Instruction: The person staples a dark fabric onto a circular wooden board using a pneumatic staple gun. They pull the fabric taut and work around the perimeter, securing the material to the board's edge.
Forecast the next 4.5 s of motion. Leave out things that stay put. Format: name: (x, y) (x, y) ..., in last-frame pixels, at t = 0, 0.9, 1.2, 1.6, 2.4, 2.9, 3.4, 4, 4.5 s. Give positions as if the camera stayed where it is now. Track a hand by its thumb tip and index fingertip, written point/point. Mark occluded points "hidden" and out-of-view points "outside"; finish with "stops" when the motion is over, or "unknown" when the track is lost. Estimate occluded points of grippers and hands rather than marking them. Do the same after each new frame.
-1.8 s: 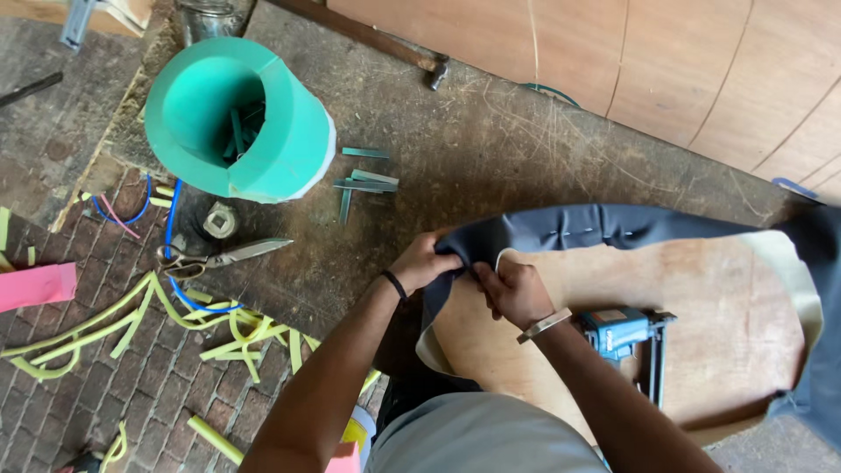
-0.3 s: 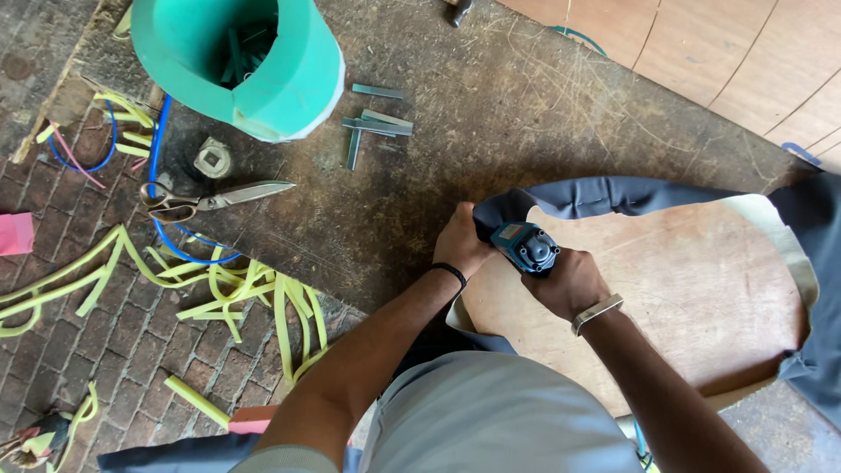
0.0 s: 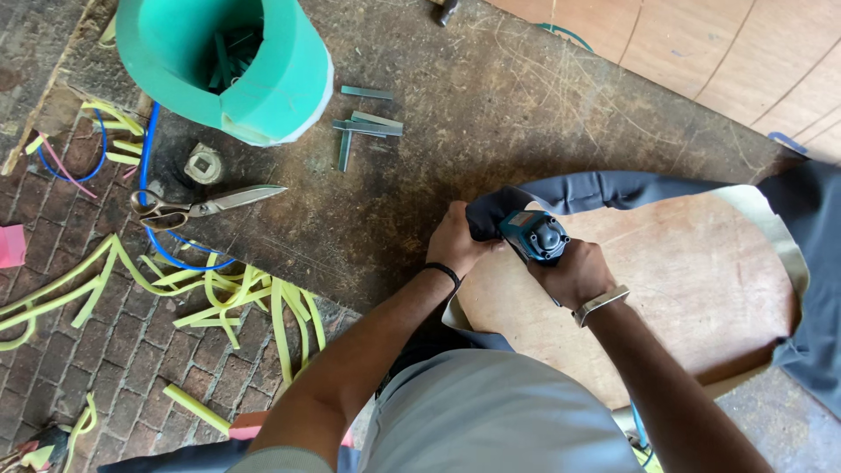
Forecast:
blue pneumatic staple gun: (537, 240) (655, 304) (655, 304) (655, 304) (555, 226) (581, 217) (693, 305) (812, 427) (819, 450)
plywood board with dark fabric cover: (628, 289) (638, 296) (644, 301) (648, 298) (633, 287) (635, 290) (644, 302) (617, 305) (609, 314)
left hand: (506, 248)/(472, 215) (511, 220)/(515, 206) (517, 232)/(538, 199) (520, 234)/(529, 223) (520, 279)/(520, 242) (521, 278)/(526, 234) (535, 228)/(546, 203) (560, 211)/(526, 197) (567, 233)/(550, 216)
right hand: (534, 267)/(552, 268) (541, 201)/(525, 234) (534, 232)/(535, 260) (563, 289)/(559, 287) (547, 253)/(567, 252) (572, 240)/(588, 239) (653, 328)/(695, 299) (751, 422)/(804, 425) (688, 348)/(742, 375)

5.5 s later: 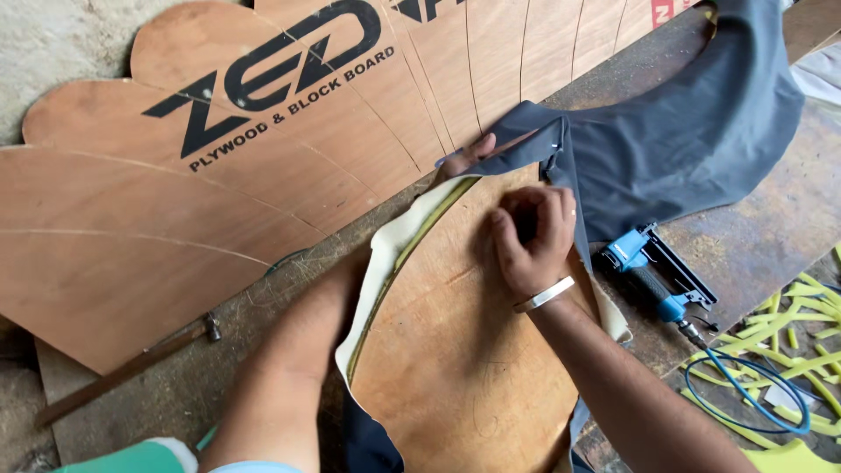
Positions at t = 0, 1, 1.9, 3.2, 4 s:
blue pneumatic staple gun: (657, 273) (640, 259) (630, 180) (590, 211) (574, 222)
plywood board with dark fabric cover: (467, 328) (508, 303) (495, 319) (495, 325) (497, 330)
left hand: (457, 222)/(485, 213) (530, 183)/(550, 146) (532, 188)/(560, 135) (517, 231)/(539, 164) (494, 225)/(499, 173)
right hand: (497, 214)/(514, 203) (627, 284)/(658, 261) (594, 222)/(622, 248) (569, 250)/(595, 264) (556, 259)/(575, 260)

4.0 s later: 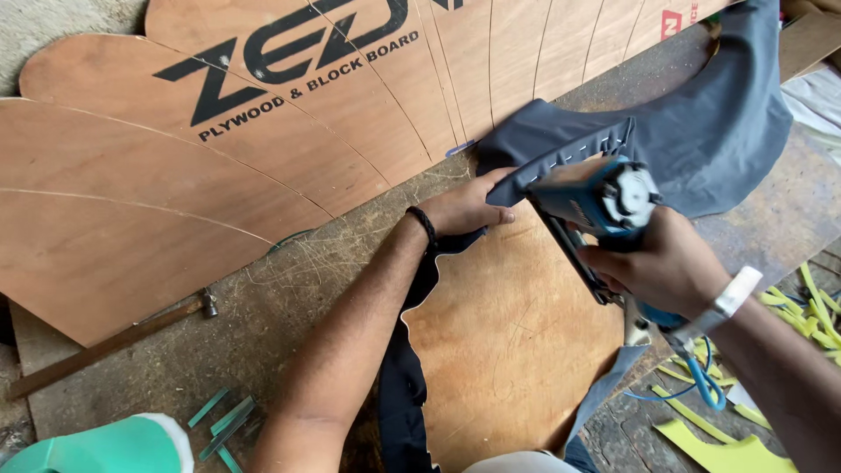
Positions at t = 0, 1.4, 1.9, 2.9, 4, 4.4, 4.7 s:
blue pneumatic staple gun: (605, 217) (575, 228) (544, 261) (528, 274) (455, 304) stops
plywood board with dark fabric cover: (513, 322) (513, 320) (520, 318) (513, 320) (482, 306) (480, 300) (481, 296)
left hand: (516, 219)/(522, 169) (500, 234)/(515, 170) (501, 268)/(511, 187) (476, 273)/(470, 207) (355, 243)/(400, 251) (381, 260)/(403, 278) (387, 257)/(419, 277)
right hand: (581, 253)/(597, 255) (578, 266)/(604, 262) (549, 286)/(563, 271) (542, 299)/(573, 299) (372, 279)/(388, 302) (381, 282)/(396, 299) (402, 236)/(410, 261)

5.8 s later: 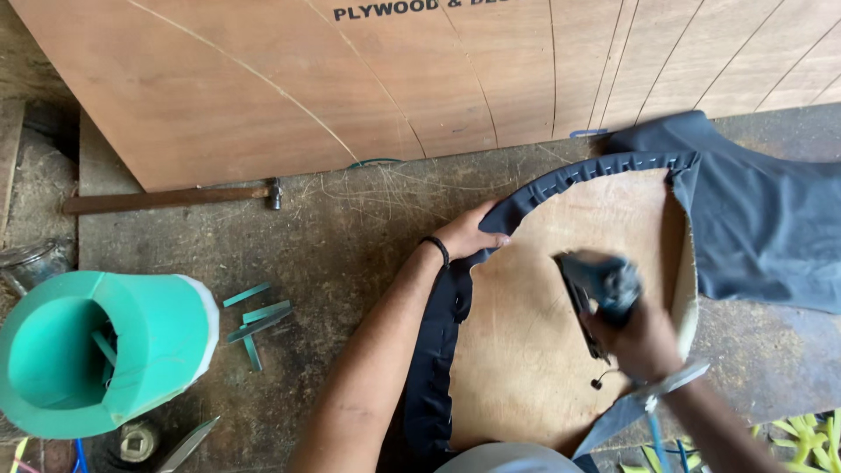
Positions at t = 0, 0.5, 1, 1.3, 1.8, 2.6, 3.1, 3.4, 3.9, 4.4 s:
blue pneumatic staple gun: (602, 296) (561, 237) (556, 245) (566, 263) (582, 275) (580, 276) (542, 259) (535, 248) (542, 269) (587, 280)
left hand: (506, 241)/(506, 199) (510, 249)/(506, 196) (506, 251)/(500, 199) (479, 203)/(495, 210) (443, 198)/(480, 219) (490, 259)/(479, 225) (494, 258)/(479, 218) (494, 257)/(475, 217) (500, 274)/(462, 217) (546, 308)/(531, 235)
right hand: (590, 321)/(604, 297) (556, 258)/(576, 261) (549, 271)/(568, 266) (561, 290)/(586, 250) (466, 248)/(472, 272) (553, 302)/(576, 277) (544, 286)/(571, 288) (538, 274)/(560, 277) (530, 283)/(536, 282) (579, 283)/(551, 257)

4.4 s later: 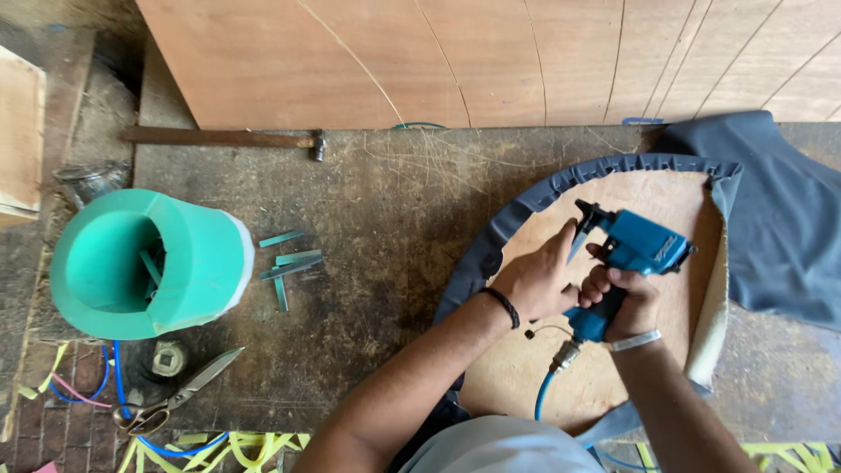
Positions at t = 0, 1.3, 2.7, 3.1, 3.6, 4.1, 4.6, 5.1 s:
blue pneumatic staple gun: (620, 265) (605, 306) (614, 276) (609, 263) (634, 243) (636, 254) stops
left hand: (574, 290)/(569, 215) (347, 222)/(344, 208) (540, 261)/(572, 301) (545, 251)/(579, 293) (491, 219)/(493, 216) (506, 235)/(504, 226) (515, 230)/(504, 224) (516, 233)/(503, 225)
right hand: (612, 269)/(586, 242) (623, 319)/(607, 297) (625, 281)/(590, 255) (607, 262)/(588, 250) (616, 268)/(631, 225) (520, 219)/(520, 240) (526, 206)/(530, 225) (524, 214)/(532, 235)

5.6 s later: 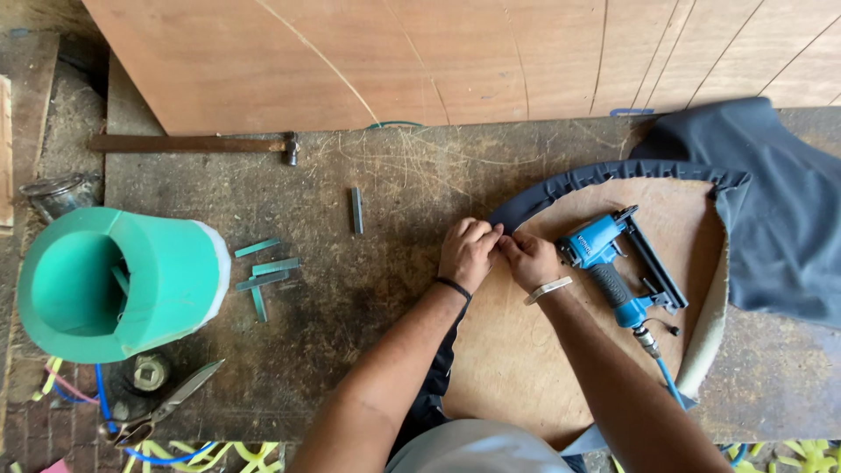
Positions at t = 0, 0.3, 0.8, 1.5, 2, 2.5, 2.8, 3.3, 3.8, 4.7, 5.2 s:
blue pneumatic staple gun: (618, 267) (618, 267) (601, 238) (529, 231) (579, 227) (795, 332) (776, 355) stops
plywood board with dark fabric cover: (578, 300) (576, 295) (571, 295) (569, 296) (571, 294) (574, 307) (566, 299) (624, 246) (645, 412) (693, 355) (711, 363)
left hand: (497, 240)/(500, 228) (503, 269)/(496, 235) (502, 274)/(498, 237) (503, 275)/(496, 239) (503, 274)/(499, 238) (455, 253)/(448, 239) (456, 258)/(440, 249) (514, 342)/(514, 347) (604, 210)/(628, 215) (755, 183)/(770, 142) (792, 204)/(793, 151)
right hand: (504, 239)/(506, 251) (507, 248)/(507, 263) (592, 269)/(618, 229) (530, 253)/(550, 249) (568, 244)/(582, 242) (758, 335)/(798, 326) (701, 339)/(705, 339) (780, 206)/(824, 194) (637, 369)/(621, 353) (698, 278)/(683, 299) (729, 230)/(785, 217)

